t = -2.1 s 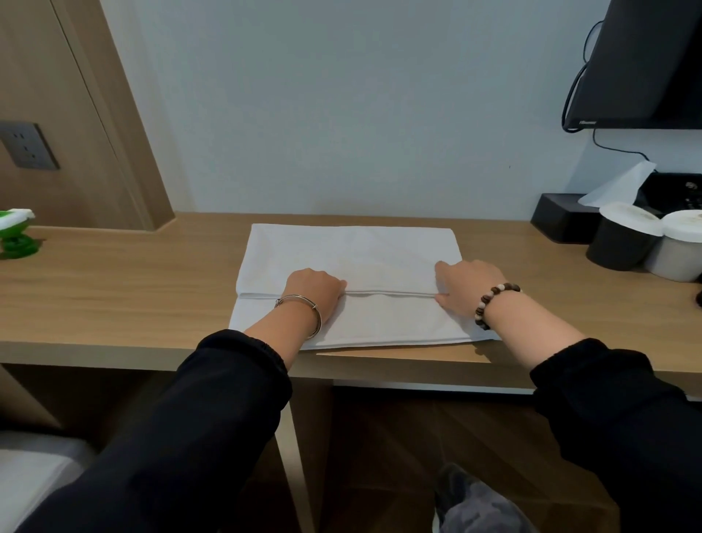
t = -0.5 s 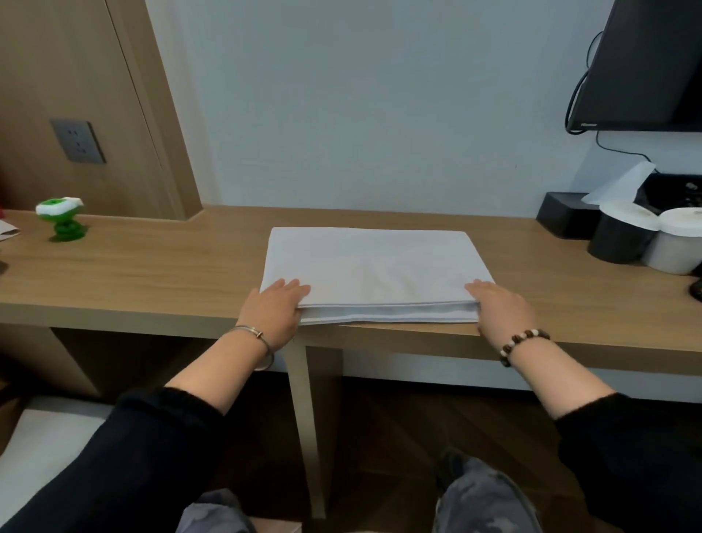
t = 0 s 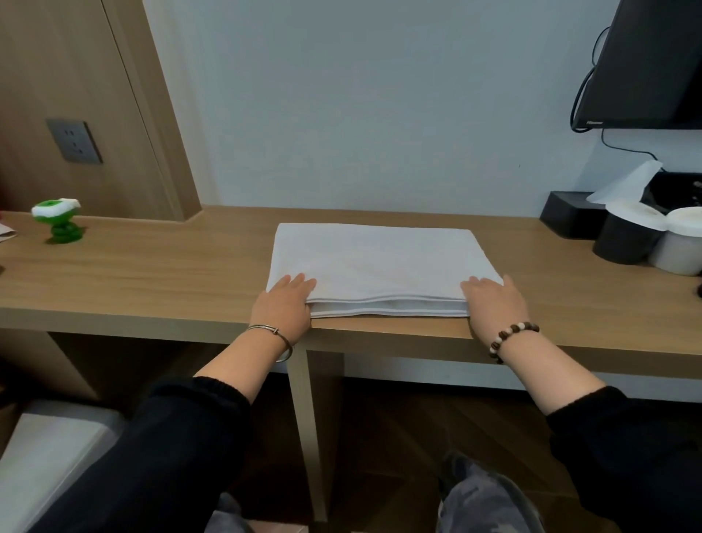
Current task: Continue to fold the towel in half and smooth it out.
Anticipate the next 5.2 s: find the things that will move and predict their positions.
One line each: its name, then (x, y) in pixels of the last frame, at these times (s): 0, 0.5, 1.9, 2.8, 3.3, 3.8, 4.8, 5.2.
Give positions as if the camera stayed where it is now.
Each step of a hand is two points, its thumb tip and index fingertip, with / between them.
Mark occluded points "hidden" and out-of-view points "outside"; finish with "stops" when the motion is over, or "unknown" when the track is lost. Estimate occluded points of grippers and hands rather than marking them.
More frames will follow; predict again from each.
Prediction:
left hand: (303, 299)/(313, 274) (280, 296)/(304, 282) (343, 308)/(350, 306) (293, 300)/(296, 305) (265, 324)/(272, 324) (360, 303)/(354, 302) (356, 298)/(347, 306) (365, 296)/(354, 298)
right hand: (480, 294)/(463, 287) (437, 303)/(406, 276) (413, 311)/(389, 288) (375, 302)/(364, 297) (374, 301)/(368, 298) (377, 309)/(369, 291) (405, 300)/(413, 307) (431, 290)/(427, 300)

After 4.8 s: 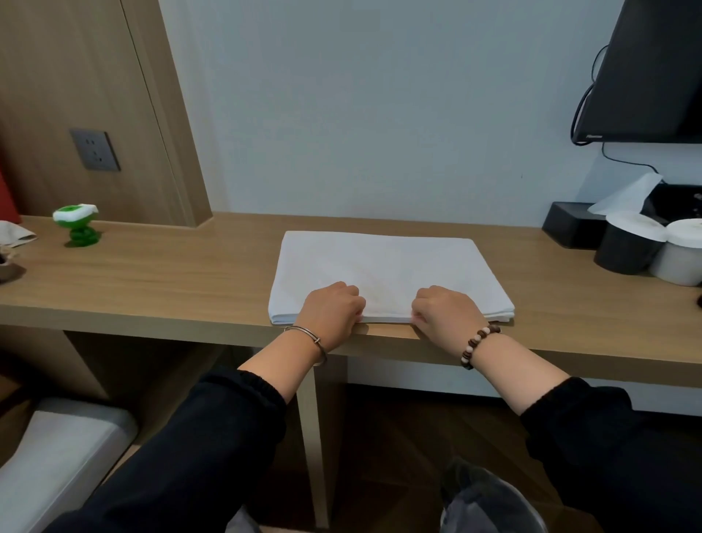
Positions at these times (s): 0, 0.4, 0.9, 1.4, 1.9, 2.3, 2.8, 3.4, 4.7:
white folded towel: (386, 277) (387, 276) (386, 275) (386, 277) (379, 275) (373, 275) (362, 279) (355, 287) (340, 286)
left hand: (362, 303)/(353, 311) (370, 301)/(359, 303) (371, 293)/(369, 292) (373, 307)/(368, 308) (392, 304)/(390, 274) (390, 311)/(384, 279) (353, 277)/(351, 287) (364, 292)/(362, 271) (365, 292)/(356, 272)
right hand: (409, 306)/(417, 313) (434, 296)/(430, 306) (429, 275)/(429, 281) (439, 328)/(434, 326) (444, 322)/(434, 316) (481, 309)/(474, 311) (426, 299)/(449, 325) (427, 273)/(427, 259) (436, 313)/(440, 315)

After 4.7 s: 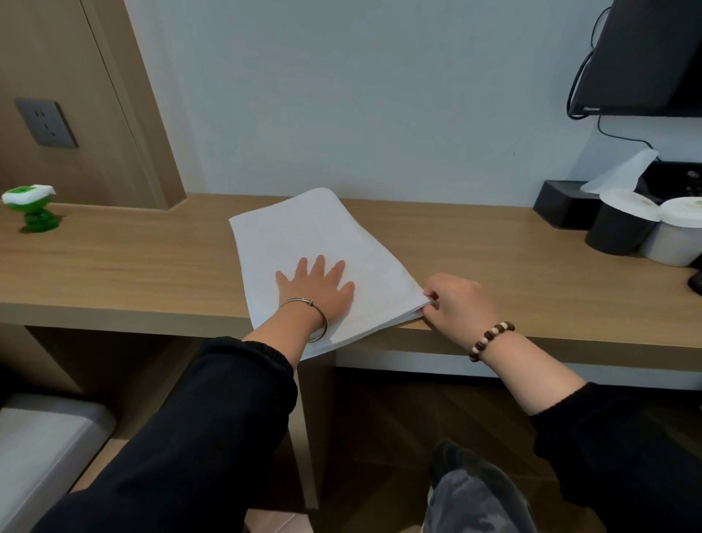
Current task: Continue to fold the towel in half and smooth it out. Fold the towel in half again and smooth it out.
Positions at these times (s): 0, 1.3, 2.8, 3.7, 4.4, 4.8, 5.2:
white folded towel: (321, 271) (322, 271) (391, 292) stops
left hand: (348, 278)/(340, 257) (347, 277)/(338, 257) (355, 276)/(358, 262) (347, 283)/(338, 254) (280, 278)/(288, 252) (258, 282)/(260, 265) (251, 277)/(245, 286)
right hand: (424, 300)/(428, 302) (413, 289)/(420, 301) (378, 261)/(386, 243) (369, 254)/(365, 237) (336, 265)/(335, 244) (337, 268)/(323, 249) (338, 269)/(323, 250)

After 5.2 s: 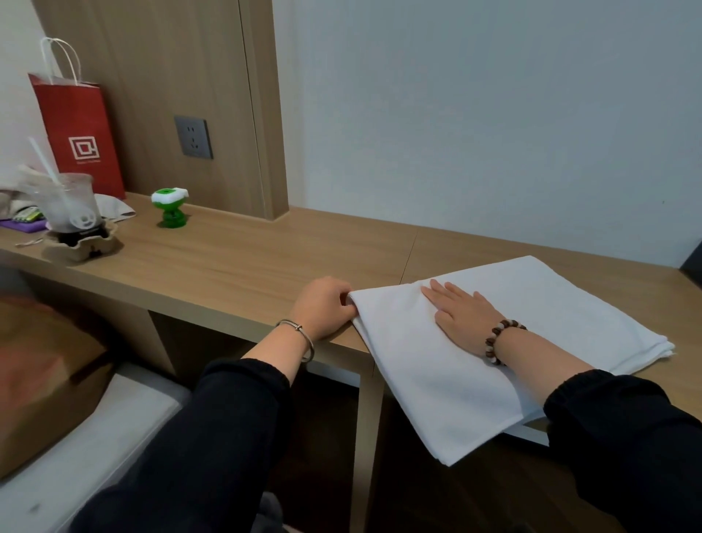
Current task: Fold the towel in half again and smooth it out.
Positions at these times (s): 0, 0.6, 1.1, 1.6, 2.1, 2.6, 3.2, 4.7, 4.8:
white folded towel: (499, 345) (498, 345) (497, 344) (498, 345) (507, 347) (508, 347) (503, 336) (500, 312) (500, 313)
left hand: (350, 302)/(344, 312) (348, 297)/(342, 312) (348, 268)/(353, 294) (367, 289)/(360, 303) (366, 277)/(363, 264) (412, 310)/(406, 283) (412, 293)/(411, 270) (425, 330)/(425, 326) (422, 329)/(422, 327)
right hand: (439, 309)/(423, 285) (440, 309)/(423, 285) (439, 309)/(423, 284) (439, 309)/(422, 285) (438, 306)/(432, 281) (432, 308)/(419, 283) (462, 310)/(463, 288) (477, 335)/(477, 334) (482, 337)/(477, 334)

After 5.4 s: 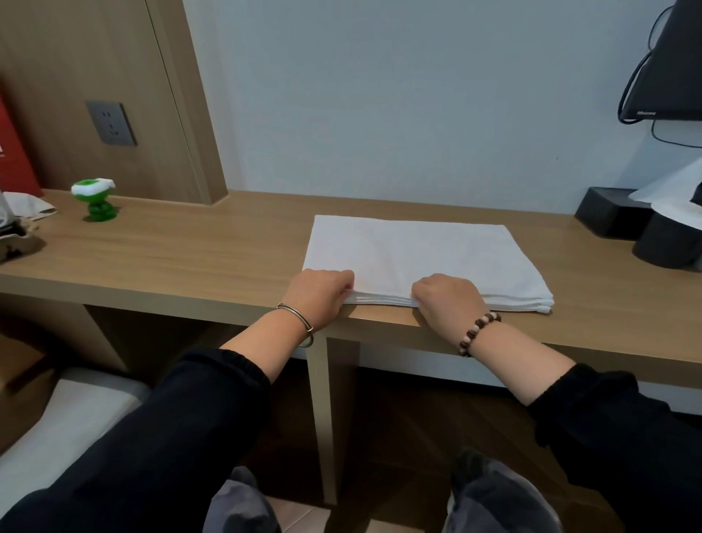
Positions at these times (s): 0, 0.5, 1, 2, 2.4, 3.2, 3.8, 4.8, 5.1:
white folded towel: (420, 262) (417, 261) (421, 265) (403, 262) stops
left hand: (345, 283)/(345, 283) (329, 293)/(342, 294) (333, 292)/(341, 294) (393, 279)/(397, 261) (393, 278)/(398, 260) (417, 288)/(410, 290) (412, 281)/(402, 286) (429, 278)/(420, 270) (428, 278)/(418, 272)
right hand: (420, 290)/(420, 297) (432, 293)/(419, 294) (452, 295)/(442, 297) (459, 282)/(451, 284) (467, 300)/(456, 303) (443, 304)/(451, 298) (454, 287)/(451, 291) (483, 302)/(471, 298) (511, 297)/(497, 295)

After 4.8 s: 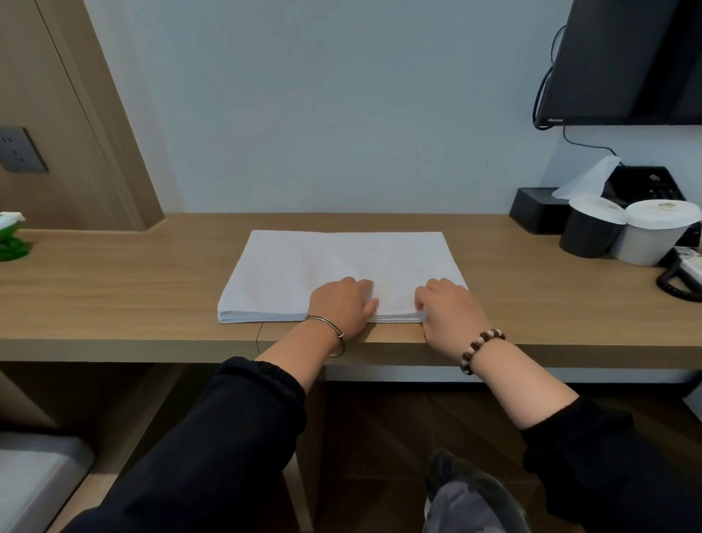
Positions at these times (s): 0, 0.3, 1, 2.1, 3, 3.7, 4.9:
left hand: (375, 290)/(366, 282) (374, 290)/(365, 284) (374, 297)/(368, 271) (331, 253)/(329, 232) (294, 261)/(292, 238) (283, 254)/(277, 238) (254, 313)/(272, 303)
right hand: (427, 309)/(416, 306) (453, 301)/(440, 301) (443, 293)/(441, 306) (363, 250)/(374, 234) (411, 265)/(430, 248) (367, 258)/(372, 243) (332, 325)/(326, 292)

